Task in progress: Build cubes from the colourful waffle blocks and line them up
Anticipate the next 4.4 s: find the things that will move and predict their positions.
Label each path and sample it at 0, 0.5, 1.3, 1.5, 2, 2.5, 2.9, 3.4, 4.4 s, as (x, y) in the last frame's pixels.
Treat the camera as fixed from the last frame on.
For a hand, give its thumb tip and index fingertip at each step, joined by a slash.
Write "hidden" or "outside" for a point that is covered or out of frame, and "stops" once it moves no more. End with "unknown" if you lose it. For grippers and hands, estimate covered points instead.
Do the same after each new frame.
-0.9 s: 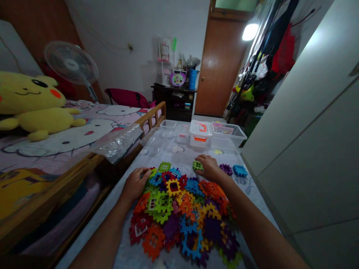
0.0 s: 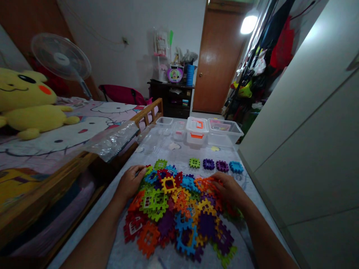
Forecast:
right hand: (213, 182)/(209, 181) (223, 176)/(221, 173) (206, 185)/(199, 177) (205, 194)/(201, 176) (206, 191)/(196, 177) (205, 193)/(196, 177) (214, 196)/(202, 177) (216, 194)/(201, 180) (212, 192)/(199, 178)

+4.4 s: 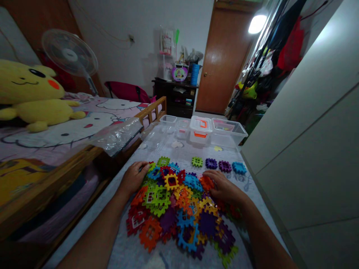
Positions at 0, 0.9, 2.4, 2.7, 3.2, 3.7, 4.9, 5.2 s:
orange window waffle block: (208, 182) (209, 179) (209, 179) (209, 179) (193, 161) (184, 159) stops
right hand: (214, 191)/(201, 177) (207, 186)/(206, 172) (208, 184)/(207, 172) (208, 185)/(207, 175) (192, 166)/(192, 158) (182, 162)/(185, 155) (204, 165)/(202, 155) (226, 180)/(221, 171)

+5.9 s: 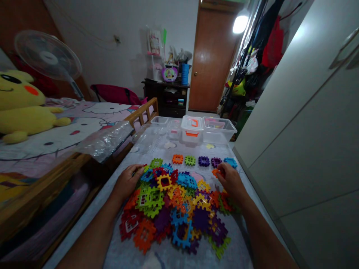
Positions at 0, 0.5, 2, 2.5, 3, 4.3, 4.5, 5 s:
green waffle block: (234, 203) (234, 203) (234, 196) (228, 194) hidden (235, 196) (232, 194) (234, 196)
solid orange waffle block: (217, 173) (210, 182) stops
right hand: (217, 174)/(216, 173) (223, 185)/(225, 184) (230, 198)/(226, 186) (221, 196)/(218, 185) (218, 188)/(214, 185) (236, 183)/(235, 180) (234, 187)/(233, 186) (230, 200)/(233, 190)

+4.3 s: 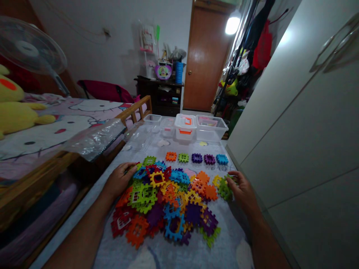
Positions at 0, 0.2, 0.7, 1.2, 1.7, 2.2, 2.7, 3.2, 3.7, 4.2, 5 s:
green waffle block: (225, 190) (224, 188) (225, 191) (225, 191) (225, 191) (226, 190) (221, 184) (183, 155) stops
right hand: (227, 178)/(226, 175) (224, 181)/(224, 181) (221, 194)/(224, 184) (223, 196)/(224, 187) (222, 194)/(224, 186) (222, 195)/(225, 187) (218, 190)/(220, 181) (184, 161)/(186, 153) (182, 163)/(183, 154) (175, 154)/(174, 147) (148, 160)/(150, 157)

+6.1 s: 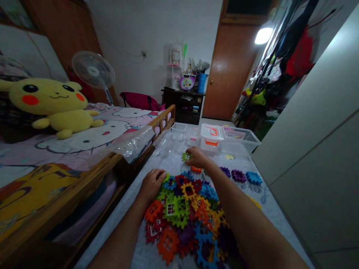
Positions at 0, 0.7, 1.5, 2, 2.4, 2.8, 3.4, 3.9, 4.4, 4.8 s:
green frame waffle block: (186, 157) (210, 167) stops
right hand: (188, 164)/(187, 155) (212, 173)/(210, 164) (243, 201)/(227, 189) (244, 203)/(232, 186) (246, 214)/(224, 198) (243, 216)/(222, 201) (240, 216)/(222, 200) (235, 205)/(229, 188) (239, 200)/(235, 184) (237, 200)/(233, 186)

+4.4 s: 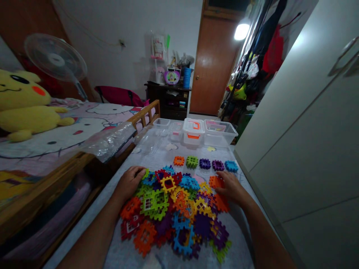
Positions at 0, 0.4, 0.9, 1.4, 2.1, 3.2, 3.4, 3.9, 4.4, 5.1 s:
solid orange waffle block: (216, 182) (215, 182) (215, 175) (179, 159) stops
right hand: (218, 188)/(215, 174) (216, 188)/(213, 175) (214, 180)/(213, 166) (179, 163)/(179, 152) (179, 163)/(179, 149) (203, 189)/(199, 177) (196, 186)/(193, 178) (194, 190)/(190, 189) (206, 174)/(204, 172) (201, 190)/(201, 178)

